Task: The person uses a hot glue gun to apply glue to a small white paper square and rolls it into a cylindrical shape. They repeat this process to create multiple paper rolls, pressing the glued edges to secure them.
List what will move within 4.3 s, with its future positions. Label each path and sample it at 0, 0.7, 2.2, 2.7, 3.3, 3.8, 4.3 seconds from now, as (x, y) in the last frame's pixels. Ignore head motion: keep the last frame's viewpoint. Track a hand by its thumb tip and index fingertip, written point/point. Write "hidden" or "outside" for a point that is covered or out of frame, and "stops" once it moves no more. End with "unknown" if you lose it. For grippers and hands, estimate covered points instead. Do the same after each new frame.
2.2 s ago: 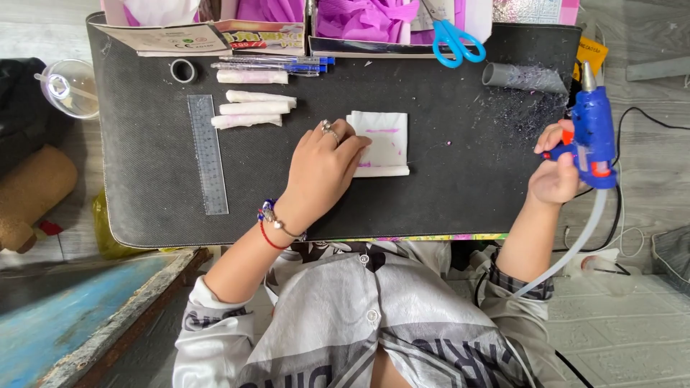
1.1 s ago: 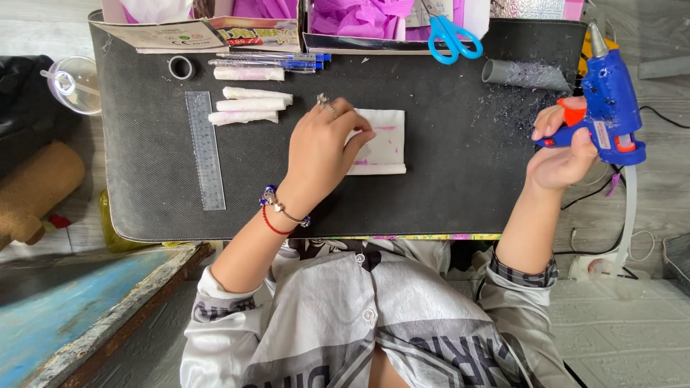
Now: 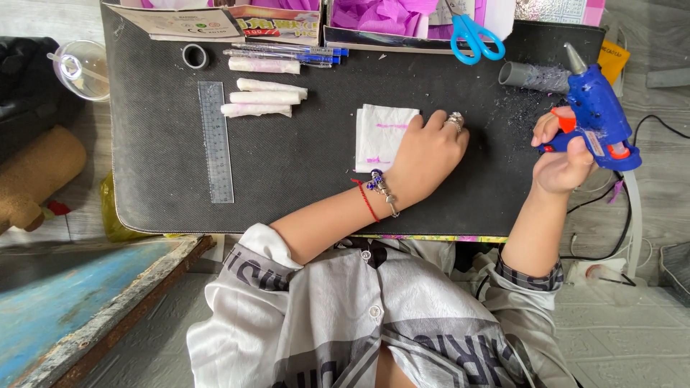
blue hot glue gun: (597, 115) (602, 115) (590, 112) (582, 113) (582, 114) (556, 116) (546, 118)
white paper square with purple marks: (386, 139) (420, 184) (410, 162) (385, 124) stops
left hand: (450, 135)/(451, 146) (429, 212)/(422, 212) (387, 148)/(382, 150) (361, 123)/(351, 117) (364, 124)/(364, 113) (368, 114)/(367, 120) (374, 117)/(356, 120)
right hand: (577, 139)/(556, 116) (581, 137)/(561, 114) (568, 135)/(551, 112) (563, 133)/(544, 112) (562, 135)/(546, 114) (544, 136)/(532, 114) (537, 138)/(538, 122)

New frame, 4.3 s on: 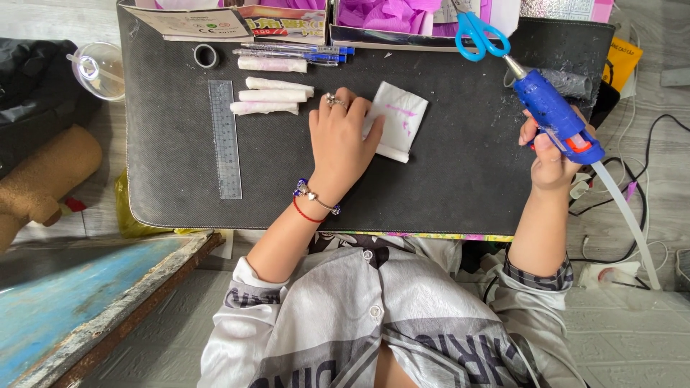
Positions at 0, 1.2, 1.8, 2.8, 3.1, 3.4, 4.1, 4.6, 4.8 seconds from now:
blue hot glue gun: (553, 115) (460, 125) (443, 121) (434, 123) (434, 123) (437, 125) (449, 126) (456, 131) (461, 134)
white paper square with purple marks: (395, 122) (399, 104) stops
left hand: (378, 114)/(361, 117) (363, 135)/(361, 123) (368, 132)/(362, 124) (369, 134)/(358, 130) (369, 133)/(358, 131) (370, 133)/(359, 127) (369, 132)/(360, 124) (370, 127)/(355, 123) (369, 126)/(357, 124)
right hand: (543, 135)/(544, 119) (454, 135)/(459, 135) (443, 132)/(443, 136) (436, 128)/(449, 136) (434, 128)/(448, 136) (439, 131)/(450, 138) (452, 132)/(462, 139) (461, 143)/(476, 146) (465, 147)/(480, 150)

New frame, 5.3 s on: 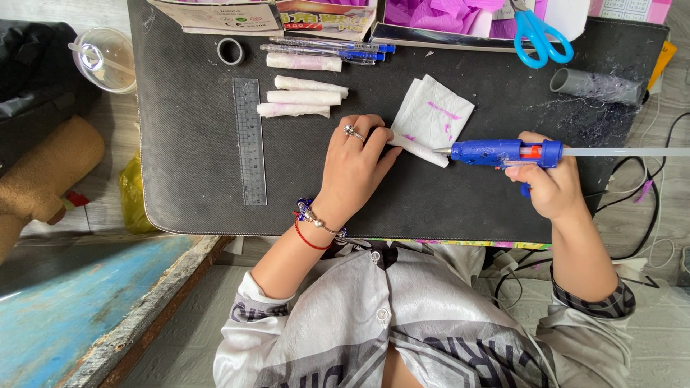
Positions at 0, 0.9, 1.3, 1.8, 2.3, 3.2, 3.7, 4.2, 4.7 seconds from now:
blue hot glue gun: (502, 153) (631, 143) (623, 104) stops
white paper square with purple marks: (431, 120) (433, 125) (443, 128) (449, 125) (444, 120) (446, 117) (441, 117) stops
left hand: (397, 142)/(385, 139) (398, 145)/(388, 142) (405, 150)/(395, 148) (412, 148)/(402, 146) stops
right hand: (511, 171)/(521, 173) (616, 156)/(639, 156) (584, 147)/(672, 107) (613, 160)/(603, 143) (602, 162)/(608, 137) (465, 198)/(461, 200) (494, 162)/(495, 157) (464, 154)/(470, 158) (463, 148)/(470, 151)

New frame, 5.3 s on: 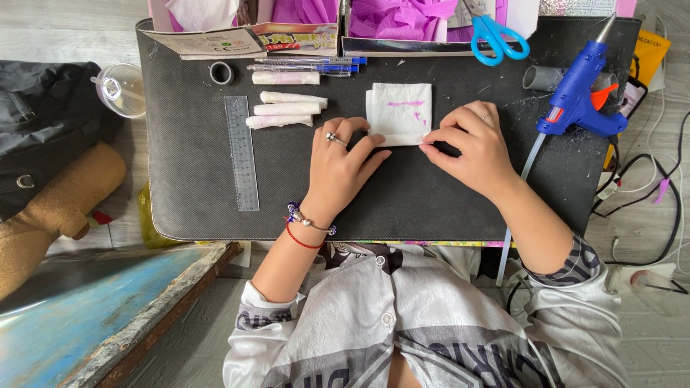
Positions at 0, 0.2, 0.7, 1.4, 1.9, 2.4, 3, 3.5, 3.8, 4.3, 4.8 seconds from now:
left hand: (386, 148)/(376, 141) (385, 142)/(378, 143) (385, 145)/(375, 133) (362, 142)/(360, 142) (349, 144)/(353, 137) (358, 140)/(354, 142) (368, 132)/(362, 137) (391, 117)/(387, 117) (397, 142)/(392, 138) (399, 134)/(391, 137) (399, 132)/(390, 135)

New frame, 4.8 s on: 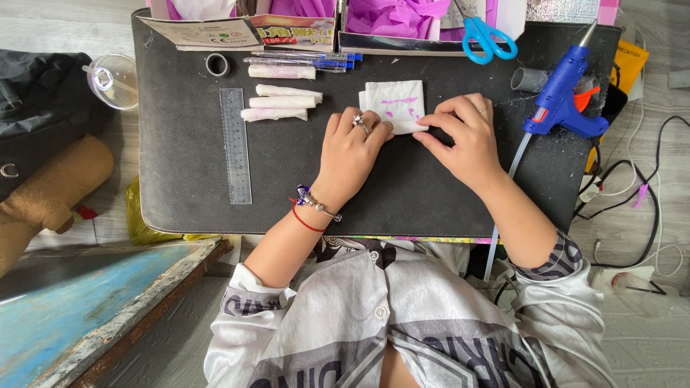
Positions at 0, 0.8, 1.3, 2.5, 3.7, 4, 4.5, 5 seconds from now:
left hand: (394, 126)/(384, 130) (392, 128)/(390, 130) (397, 130)/(389, 135) (390, 128)/(388, 135) (394, 133)/(381, 126) (386, 131)/(371, 127) (383, 131)/(372, 126) (381, 135)/(370, 128)
right hand: (420, 127)/(424, 125) (418, 127)/(419, 131) (416, 130)/(417, 132) (411, 142)/(417, 140) (415, 138)/(418, 136) stops

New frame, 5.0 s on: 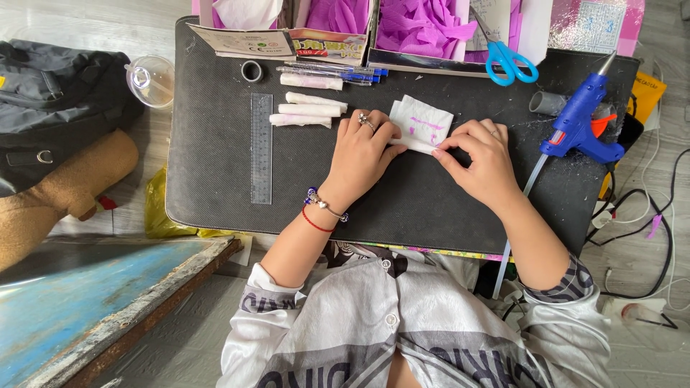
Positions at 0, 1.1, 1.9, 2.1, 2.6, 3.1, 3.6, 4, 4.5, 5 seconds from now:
blue hot glue gun: (577, 119) (577, 119) (577, 119) (577, 119) (577, 119) (577, 119) (577, 119) (577, 119) (581, 128) (610, 124)
left hand: (402, 146)/(392, 139) (402, 143)/(389, 143) (405, 142)/(392, 142) (402, 140)/(391, 142) (400, 135)/(393, 136) (418, 146)/(409, 148) (416, 145)/(413, 145) stops
right hand: (436, 153)/(442, 151) (436, 151)/(444, 153) (438, 149)/(448, 155) (438, 150)/(448, 154) (438, 148)/(445, 150) (437, 149)/(442, 149) (469, 144)/(472, 142) (592, 173)/(625, 140) (575, 151)/(603, 132) (596, 145)/(617, 135)

